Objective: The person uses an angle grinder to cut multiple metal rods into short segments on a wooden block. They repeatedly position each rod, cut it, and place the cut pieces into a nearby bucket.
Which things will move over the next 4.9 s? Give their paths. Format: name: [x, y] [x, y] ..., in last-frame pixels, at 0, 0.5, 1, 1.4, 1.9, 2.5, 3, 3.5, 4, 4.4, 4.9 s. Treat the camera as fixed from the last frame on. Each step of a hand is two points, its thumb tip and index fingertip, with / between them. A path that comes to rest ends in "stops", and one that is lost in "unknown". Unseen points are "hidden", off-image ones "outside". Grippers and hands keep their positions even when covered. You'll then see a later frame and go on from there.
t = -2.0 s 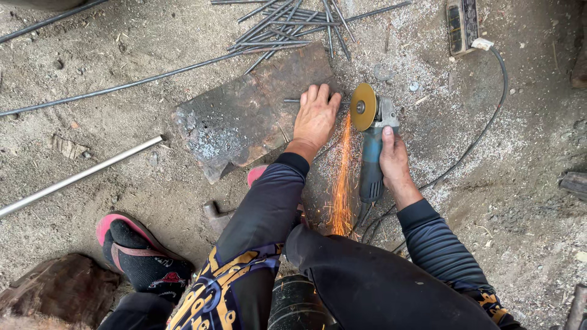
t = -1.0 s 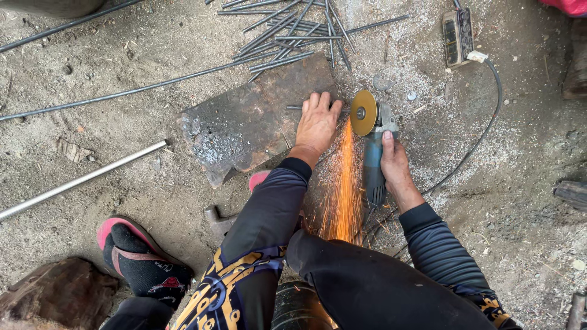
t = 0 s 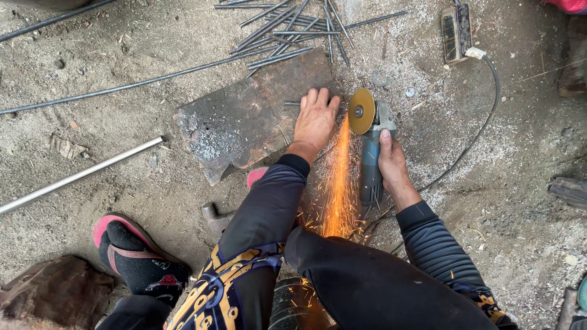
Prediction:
blue angle grinder with yellow disc: [371, 146] [372, 150] [371, 147] [371, 149] [368, 150] [390, 166] [375, 153] [371, 155] [367, 156] [394, 158] [384, 148]
long steel rod: [142, 82] [142, 82] [142, 82] [142, 82] [142, 82] [142, 82] [142, 82] [142, 82] outside [50, 90] [96, 116]
left hand: [330, 117]/[336, 103] [330, 114]/[337, 103] [330, 113]/[336, 104] [329, 115]/[337, 103] [331, 112]/[334, 105] [322, 152]/[317, 141] [316, 31]/[321, 5] [201, 61]/[199, 55] [95, 82]/[75, 54] outside [114, 111]/[100, 108]
right hand: [386, 132]/[372, 141] [387, 135]/[371, 145] [386, 131]/[371, 139] [385, 133]/[370, 141] [384, 132]/[366, 144] [416, 159]/[381, 153] [406, 152]/[373, 143] [365, 130]/[336, 127] [378, 118]/[347, 116] [434, 155]/[398, 144] [420, 144]/[382, 137]

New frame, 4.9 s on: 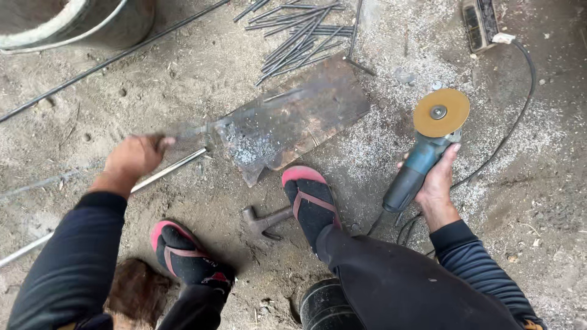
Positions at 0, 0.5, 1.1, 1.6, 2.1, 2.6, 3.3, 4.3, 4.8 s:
blue angle grinder with yellow disc: [423, 155] [423, 167] [425, 158] [425, 148] [429, 152] [430, 152] [420, 157] [389, 172] [363, 183]
long steel rod: [165, 142] [178, 120] [190, 198] [192, 198] [195, 186] [200, 180] [221, 180] [216, 188] [212, 189]
left hand: [177, 137]/[167, 136] [142, 127]/[135, 121] [252, 194]/[230, 174] [248, 187]/[231, 175] [212, 183]/[209, 179] [245, 166]/[242, 167] [232, 178]/[237, 173] [244, 177]/[243, 173] [246, 177]/[247, 171]
right hand: [463, 148]/[420, 144] [466, 152]/[424, 144] [469, 151]/[423, 148] [467, 141]/[420, 141] [472, 146]/[425, 144] [473, 144]/[424, 142] [459, 146]/[418, 142] [402, 163]/[390, 159] [366, 171]/[364, 170]

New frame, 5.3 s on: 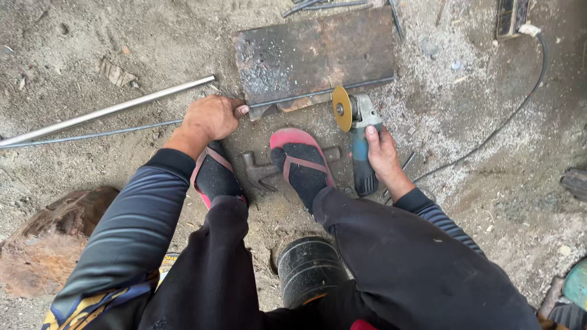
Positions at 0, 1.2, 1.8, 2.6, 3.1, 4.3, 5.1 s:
blue angle grinder with yellow disc: [361, 138] [362, 130] [364, 126] [366, 125] [366, 124] [366, 123] [389, 113]
long steel rod: [197, 117] [191, 118] [187, 118] [183, 117] [184, 117] [185, 116] [160, 121]
left hand: [244, 108]/[242, 105] [245, 108]/[242, 104] [245, 109]/[241, 107] [245, 108]/[243, 103] [243, 109]/[245, 105] [242, 109]/[244, 103] [173, 124]/[165, 116]
right hand: [370, 127]/[363, 125] [372, 117]/[367, 118] [373, 112]/[366, 119] [375, 112]/[368, 115] [376, 110]/[369, 112] [377, 109]/[369, 116] [423, 93]/[393, 87]

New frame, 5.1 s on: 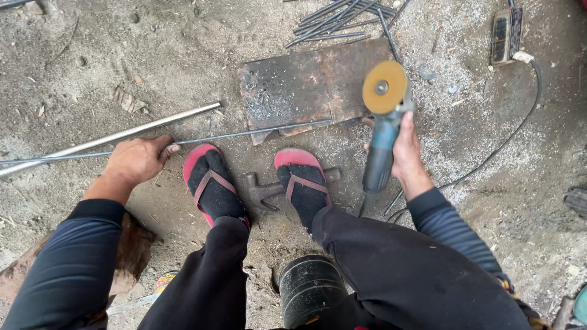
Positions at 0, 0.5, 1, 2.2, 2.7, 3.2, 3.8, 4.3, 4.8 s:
blue angle grinder with yellow disc: [383, 129] [408, 141] [403, 140] [405, 141] [404, 144] [404, 142] [376, 148] [357, 152] [358, 150]
long steel rod: [165, 145] [178, 141] [181, 137] [190, 142] [196, 139] stops
left hand: [177, 148]/[170, 140] [232, 149]/[213, 127] [253, 151]/[229, 123] [232, 132]/[225, 129] [243, 128]/[224, 134] [241, 128]/[222, 136] [249, 124]/[231, 132] [255, 124]/[237, 134] [258, 125]/[238, 134]
right hand: [414, 110]/[386, 105] [447, 129]/[411, 115] [438, 129]/[403, 118] [441, 131]/[404, 122] [440, 134]/[403, 126] [439, 132]/[404, 125] [398, 137]/[371, 139] [367, 138]/[359, 142] [367, 138]/[362, 141]

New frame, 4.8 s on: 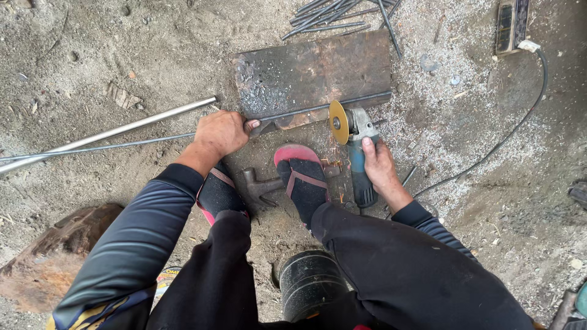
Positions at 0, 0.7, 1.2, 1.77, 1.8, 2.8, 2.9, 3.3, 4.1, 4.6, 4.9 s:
blue angle grinder with yellow disc: [357, 150] [361, 143] [369, 150] [388, 166] [388, 163] [368, 145] [367, 144] [368, 143] [364, 135] [369, 138] [368, 141]
long steel rod: [195, 135] [192, 136] [183, 120] [186, 129] [186, 129] [196, 129] [196, 129] [195, 130] [185, 124] [184, 131] [184, 131]
left hand: [256, 122]/[236, 130] [257, 125]/[238, 130] [258, 115]/[242, 109] [256, 121]/[241, 113] [255, 122]/[241, 113] [263, 118]/[245, 116] stops
right hand: [366, 138]/[361, 141] [368, 126]/[364, 128] [384, 136]/[367, 145] [410, 144]/[386, 148] [408, 142]/[385, 146] [378, 130]/[368, 136] [380, 129]/[367, 138] [378, 128]/[368, 137] [375, 123]/[364, 133] [380, 125]/[372, 136] [378, 123]/[370, 131]

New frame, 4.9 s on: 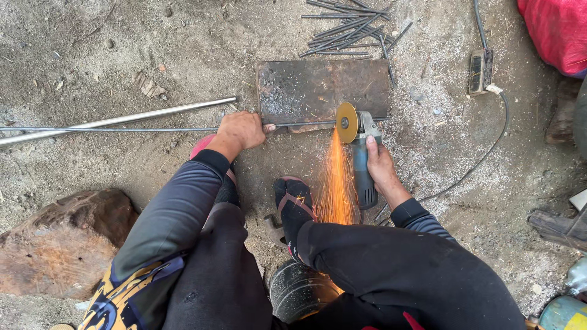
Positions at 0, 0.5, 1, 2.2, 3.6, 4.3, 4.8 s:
blue angle grinder with yellow disc: [360, 153] [360, 155] [359, 153] [367, 148] [394, 158] [390, 160] [389, 160]
long steel rod: [194, 129] [194, 129] [195, 129] [180, 127] [215, 131] stops
left hand: [267, 128]/[253, 125] [268, 127]/[254, 124] [268, 127]/[254, 124] [271, 132]/[254, 132] [256, 129]/[250, 129] [260, 127]/[243, 132] [259, 127]/[243, 133]
right hand: [370, 137]/[362, 145] [371, 140]/[363, 149] [371, 139]/[362, 150] [389, 138]/[366, 143] [425, 154]/[395, 143] [420, 155]/[391, 145] [419, 156]/[388, 145]

